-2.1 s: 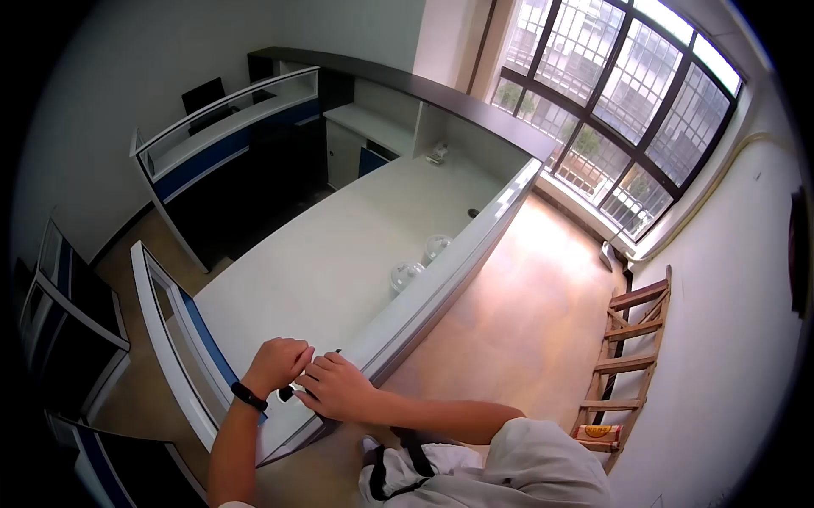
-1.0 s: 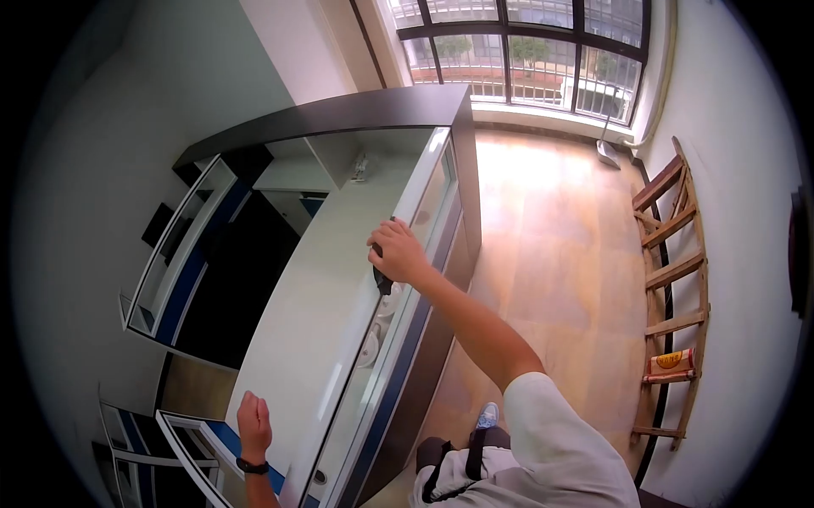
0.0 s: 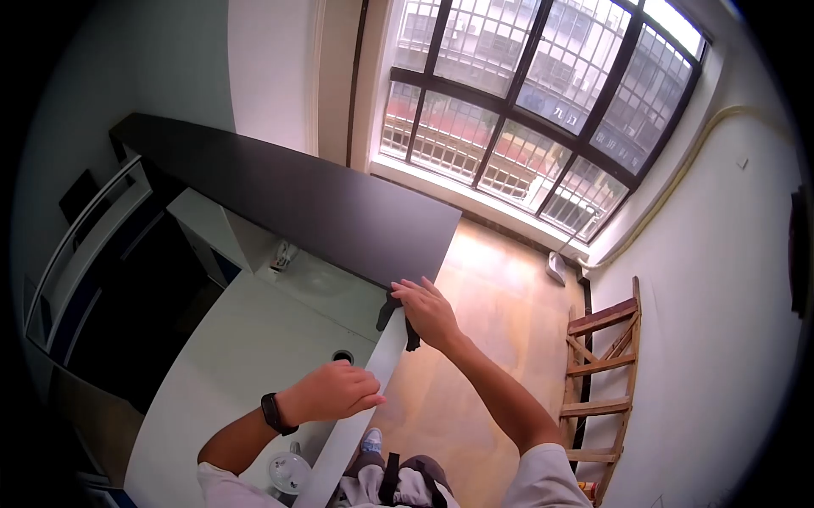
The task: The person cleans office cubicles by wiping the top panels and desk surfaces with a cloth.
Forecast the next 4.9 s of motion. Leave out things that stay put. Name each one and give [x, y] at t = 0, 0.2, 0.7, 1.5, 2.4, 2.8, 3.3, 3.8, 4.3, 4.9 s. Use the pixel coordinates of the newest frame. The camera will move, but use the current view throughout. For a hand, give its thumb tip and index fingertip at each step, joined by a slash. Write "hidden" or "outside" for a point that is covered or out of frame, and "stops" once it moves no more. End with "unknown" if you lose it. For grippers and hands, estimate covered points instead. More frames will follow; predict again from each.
dark gray cloth: [397, 314] [403, 279] [387, 221] [387, 227] [387, 231] [388, 230] [389, 232] [390, 230] [396, 230] [401, 232]
left hand: [382, 403]/[366, 396] [373, 341]/[361, 345] [382, 247]/[377, 255] [390, 244]/[389, 247] [380, 242]/[386, 244] [385, 254]/[384, 253] [368, 242]/[373, 238] [383, 254]/[386, 250] [374, 250]/[375, 244] [375, 254]/[373, 246]
right hand: [405, 303]/[397, 295] [415, 249]/[411, 247] [389, 181]/[383, 177] [379, 213]/[391, 208] stops

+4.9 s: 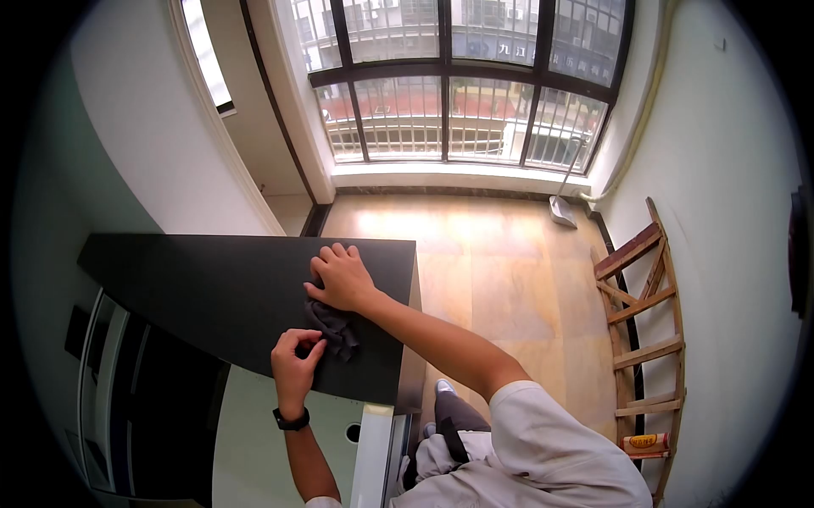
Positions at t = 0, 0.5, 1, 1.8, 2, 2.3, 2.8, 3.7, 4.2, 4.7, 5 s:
dark gray cloth: [331, 323] [333, 349] stops
left hand: [322, 343]/[316, 335] [296, 312]/[294, 315] [291, 307]/[293, 314] [290, 307]/[291, 319] [291, 306]/[292, 315] [296, 314]/[291, 302] [299, 317]/[292, 302] [294, 317]/[293, 315] [292, 315]/[292, 314] [292, 313]/[292, 305] [293, 313]/[292, 304]
right hand: [309, 287]/[321, 274] [310, 300]/[310, 290] [310, 319]/[307, 314] [301, 315]/[302, 312] [300, 315]/[302, 310] [302, 310]/[303, 306] [302, 312]/[304, 309] [300, 316]/[307, 311] [299, 314]/[304, 310] stops

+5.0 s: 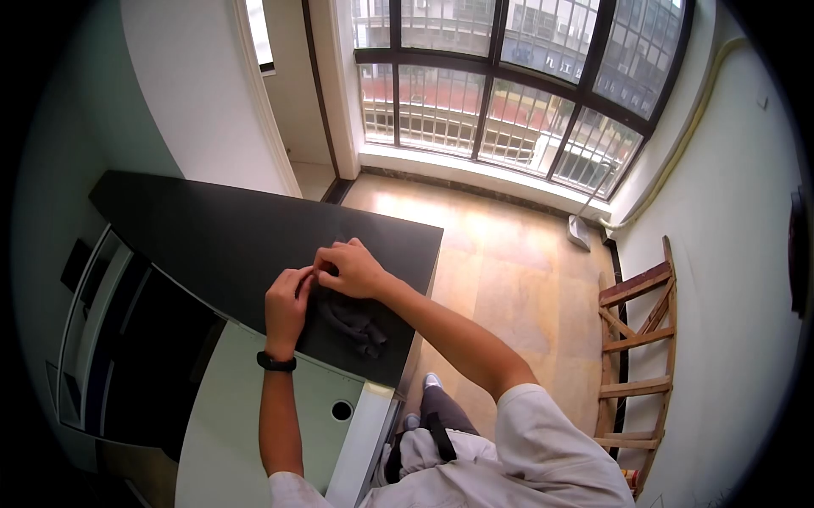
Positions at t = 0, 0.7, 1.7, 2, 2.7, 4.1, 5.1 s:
right hand: [321, 277]/[322, 272] [319, 277]/[323, 273] [317, 272]/[318, 268] [319, 278]/[325, 275] [324, 265]/[324, 261] [351, 247]/[350, 238] [366, 234]/[357, 243]

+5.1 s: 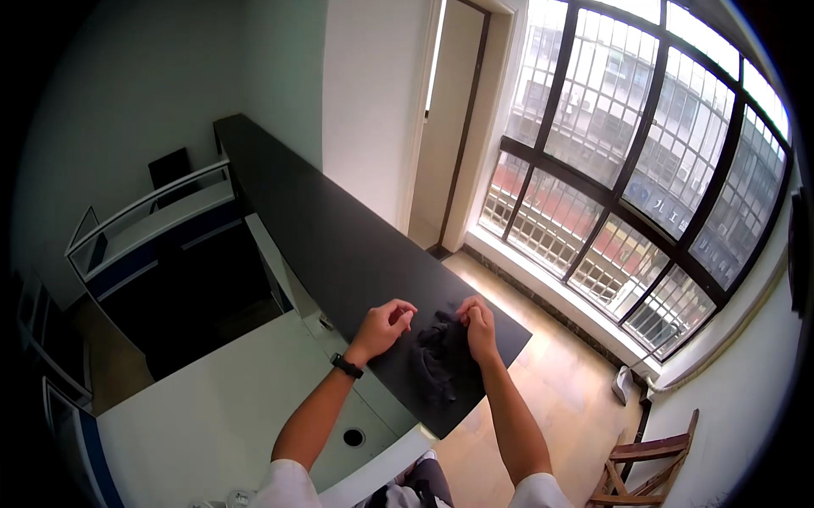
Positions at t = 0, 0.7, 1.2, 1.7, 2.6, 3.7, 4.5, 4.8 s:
left hand: [410, 313]/[414, 312] [424, 331]/[426, 309] [425, 330]/[421, 321] [418, 319]/[419, 314] [411, 324]/[415, 321] [414, 326]/[408, 326] [405, 310]/[417, 315] [400, 306]/[412, 315]
right hand: [470, 309]/[460, 312] [424, 325]/[427, 298] [425, 323]/[426, 315] [422, 322]/[429, 318] [415, 330]/[421, 325] [422, 324]/[419, 319] [420, 329]/[429, 313] [411, 376]/[428, 332]

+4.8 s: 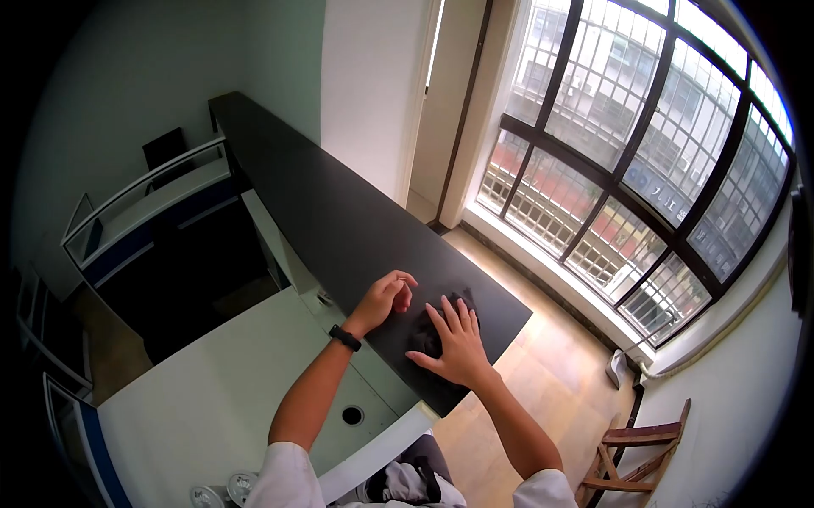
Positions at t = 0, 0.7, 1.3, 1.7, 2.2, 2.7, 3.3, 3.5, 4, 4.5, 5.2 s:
dark gray cloth: [443, 330] [497, 301] [475, 325] [438, 337] [439, 324] [439, 290] [437, 267] [447, 275] [461, 283] [409, 232] [387, 335]
left hand: [402, 280]/[414, 289] [398, 277]/[403, 286] [397, 283]/[405, 292] [401, 289]/[400, 298] [398, 283]/[398, 293] [392, 281]/[388, 297] [405, 341]/[402, 353] [370, 409]/[369, 424] [327, 427]/[338, 445] [331, 474]/[352, 487] [336, 457]/[356, 462]
right hand: [413, 352]/[431, 307] [482, 298]/[496, 276] [437, 346]/[454, 311] [402, 359]/[416, 322] [402, 357]/[409, 318] [404, 313]/[411, 278] [410, 283]/[410, 252] [422, 294]/[417, 261] [440, 311]/[430, 275] [397, 253]/[383, 227] [431, 384]/[383, 380]

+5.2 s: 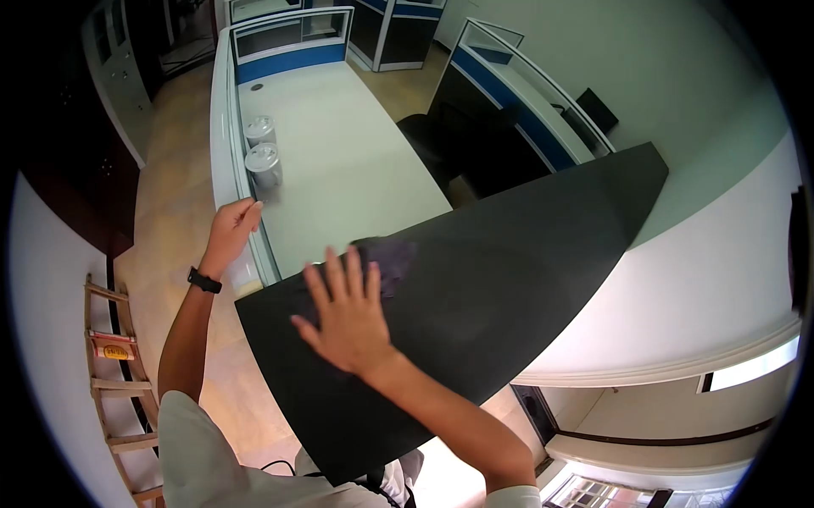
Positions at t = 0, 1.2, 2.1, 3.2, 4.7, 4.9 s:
dark gray cloth: [362, 279] [570, 232] [562, 191] [522, 207] hidden [542, 182]
left hand: [258, 205]/[251, 224] [262, 221]/[251, 240] [255, 216]/[257, 221] [253, 223]/[260, 221] [239, 212]/[235, 235] [237, 217]/[230, 236]
right hand: [296, 317]/[313, 264] [556, 219]/[566, 203] [543, 179]/[553, 167] [515, 206]/[508, 179] unknown

